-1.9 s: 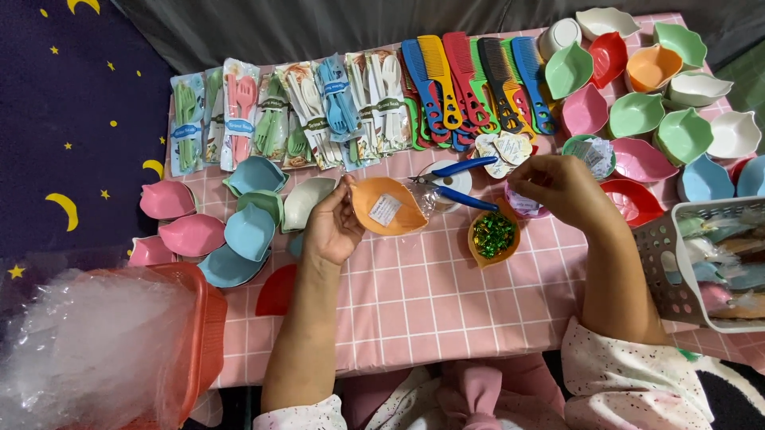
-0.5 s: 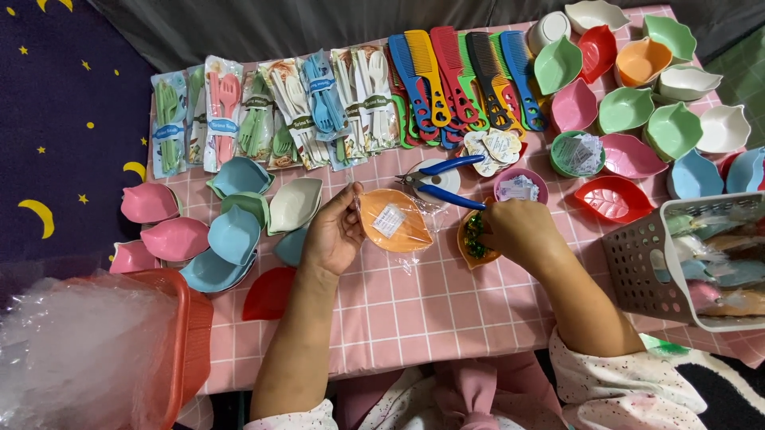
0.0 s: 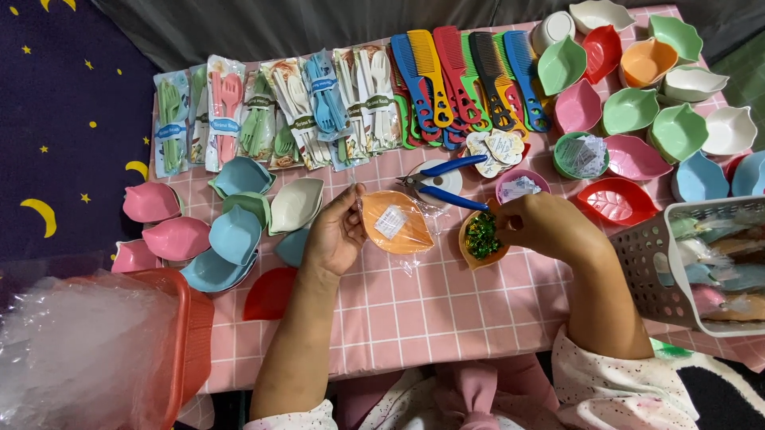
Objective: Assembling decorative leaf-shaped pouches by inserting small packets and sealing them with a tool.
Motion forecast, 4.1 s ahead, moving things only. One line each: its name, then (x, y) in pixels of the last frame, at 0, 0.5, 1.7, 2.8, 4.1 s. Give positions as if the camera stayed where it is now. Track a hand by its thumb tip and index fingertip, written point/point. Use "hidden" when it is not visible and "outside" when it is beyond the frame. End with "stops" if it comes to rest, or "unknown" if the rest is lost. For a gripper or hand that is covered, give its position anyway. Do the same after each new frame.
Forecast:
orange leaf dish in clear bag: (396, 222) (412, 249) (425, 263) (404, 237) (410, 232)
shiny green twist tie: (503, 223) (490, 214) hidden hidden (388, 211)
left hand: (355, 190)/(365, 190) (385, 206)/(395, 216) (417, 230)/(425, 232) (380, 205)/(388, 200) (379, 208)/(363, 205)
right hand: (493, 237)/(505, 235) (494, 243)/(504, 238) (440, 245)/(440, 245) (392, 206)/(389, 202) (392, 208)/(387, 206)

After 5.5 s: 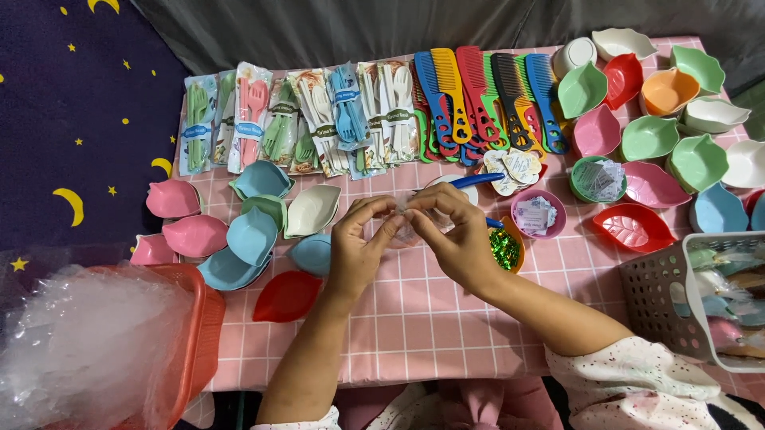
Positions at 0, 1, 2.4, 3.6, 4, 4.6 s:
orange leaf dish in clear bag: (412, 229) (414, 253) (417, 229) (425, 242) (417, 242) (412, 241)
left hand: (401, 217)/(399, 204) (410, 222)/(417, 218) (390, 204)/(391, 203) (395, 206)/(398, 198) (416, 218)/(408, 203) (413, 217)/(409, 212)
right hand: (407, 212)/(405, 212) (401, 220)/(401, 210) (406, 219)/(407, 213) (403, 207)/(401, 201) (409, 200)/(407, 200) (417, 196)/(404, 184)

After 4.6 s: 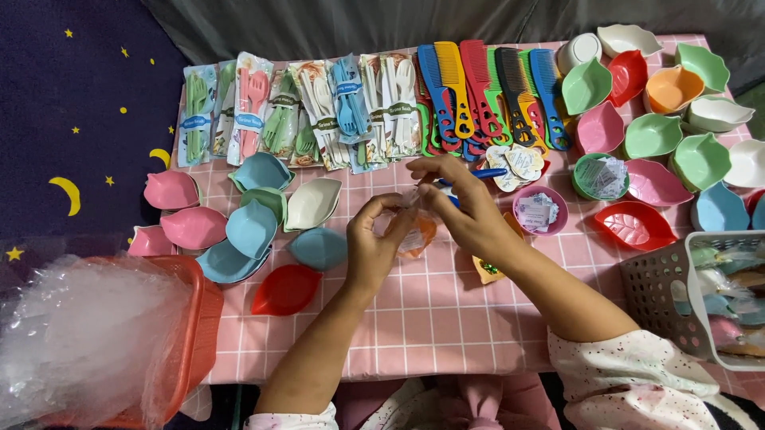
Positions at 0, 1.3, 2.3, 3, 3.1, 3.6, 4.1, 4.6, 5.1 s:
orange leaf dish in clear bag: (414, 234) (411, 232) (434, 239) (482, 259) (503, 274) (525, 271) (702, 311) outside outside
shiny green twist tie: (412, 202) hidden hidden (450, 218) (482, 234) (633, 295) outside outside outside
left hand: (414, 211)/(411, 205) (406, 206)/(400, 204) (400, 202)/(396, 209) (478, 299)/(470, 225) (488, 314)/(484, 233) (483, 299)/(480, 245) (474, 289)/(487, 267) (460, 273)/(471, 258) (453, 265)/(464, 252)
right hand: (420, 189)/(407, 176) (423, 178)/(419, 168) (436, 261)/(457, 211) (485, 309)/(507, 217) (491, 309)/(507, 212) (519, 286)/(530, 225) (636, 338)/(710, 273) outside outside

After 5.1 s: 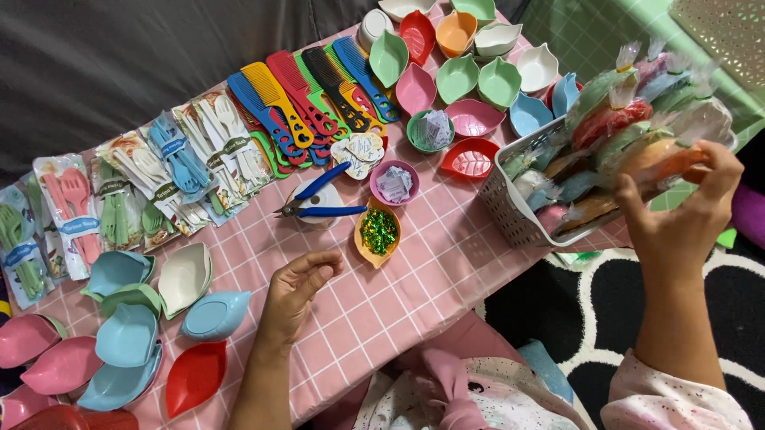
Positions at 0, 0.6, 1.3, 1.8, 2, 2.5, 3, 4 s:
orange leaf dish in clear bag: (665, 167) (656, 167) (599, 203) stops
shiny green twist tie: (720, 181) (681, 146) hidden hidden hidden hidden hidden hidden
left hand: (330, 272)/(336, 254) (325, 272)/(333, 255) (277, 316)/(293, 305) outside outside outside outside (283, 280)/(291, 277)
right hand: (624, 178)/(694, 153) (623, 181)/(689, 150) (467, 273)/(466, 242) (400, 206)/(403, 195) (403, 199)/(404, 194) (394, 197)/(397, 196) (382, 202)/(385, 199) (445, 84)/(467, 91)

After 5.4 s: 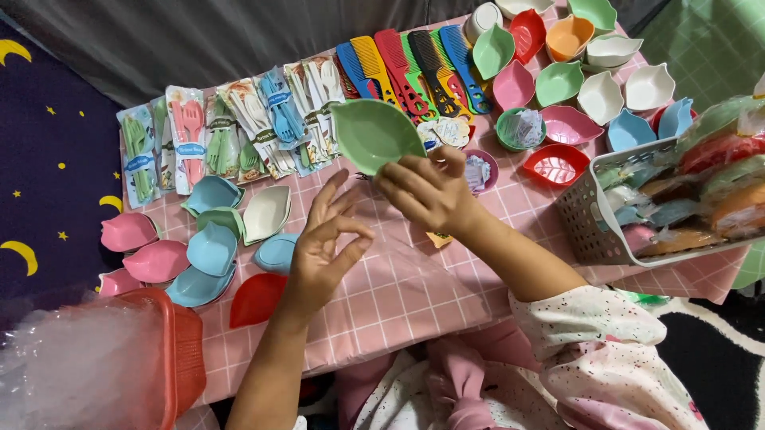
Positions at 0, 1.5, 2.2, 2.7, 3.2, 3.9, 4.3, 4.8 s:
green leaf dish: (377, 135) (425, 125) (395, 153) (379, 209) (384, 203) stops
clear plastic bag: (388, 257) (401, 209) (391, 207) (382, 221) stops
left hand: (367, 239)/(372, 237) (376, 198)/(382, 196) (369, 201)/(377, 198) (361, 195)/(365, 193) (349, 190)/(373, 181) (357, 187)/(380, 185) stops
right hand: (383, 183)/(380, 185) (446, 85)/(431, 75) (411, 124)/(398, 122) (387, 180)/(381, 177) (396, 177)/(395, 176) (474, 141)/(478, 143) (478, 173)/(487, 171) (481, 168)/(489, 167)

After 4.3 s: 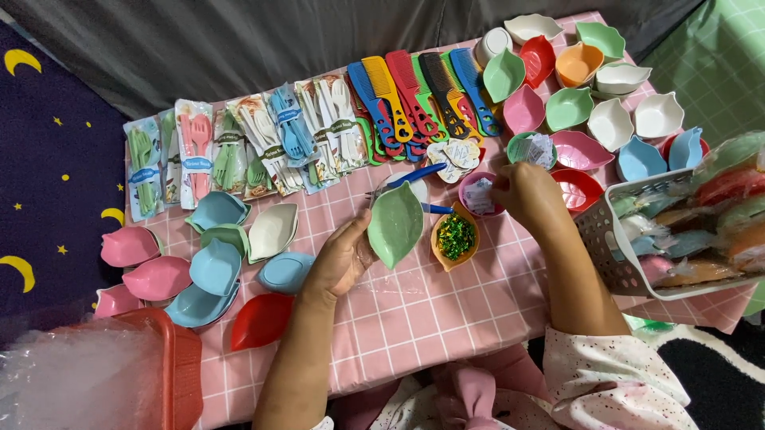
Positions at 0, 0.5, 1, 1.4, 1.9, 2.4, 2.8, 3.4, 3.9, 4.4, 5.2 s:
green leaf dish: (396, 223) (396, 223) (398, 224) (404, 232) (405, 241) (382, 219) (369, 220) (368, 220) (370, 229) (381, 253) (382, 259)
clear plastic bag: (397, 244) (397, 243) (398, 244) (400, 247) (397, 249) (383, 224) (374, 221) (372, 218) (372, 224) (379, 244) (378, 250)
small white paper label: hidden (484, 189) (490, 193) (454, 169) (416, 215) (382, 219) (372, 224) (370, 228) (376, 242) (373, 266) (370, 272)
left hand: (365, 209)/(388, 207) (366, 209)/(389, 206) (367, 211)/(389, 208) (372, 219)/(387, 215) (382, 218)/(392, 219) (357, 209)/(372, 198) (355, 213)/(359, 183) (341, 203)/(353, 195) (345, 203)/(350, 190) (369, 212)/(378, 206) (377, 220)/(386, 212)
right hand: (487, 195)/(496, 193) (490, 191)/(498, 189) (501, 188)/(498, 178) (456, 157)/(454, 144) (410, 201)/(397, 203) (386, 183)/(385, 167) (373, 195)/(372, 191) (377, 188)/(371, 187) (376, 191)/(370, 190) (381, 205)/(376, 185) (386, 201)/(372, 205)

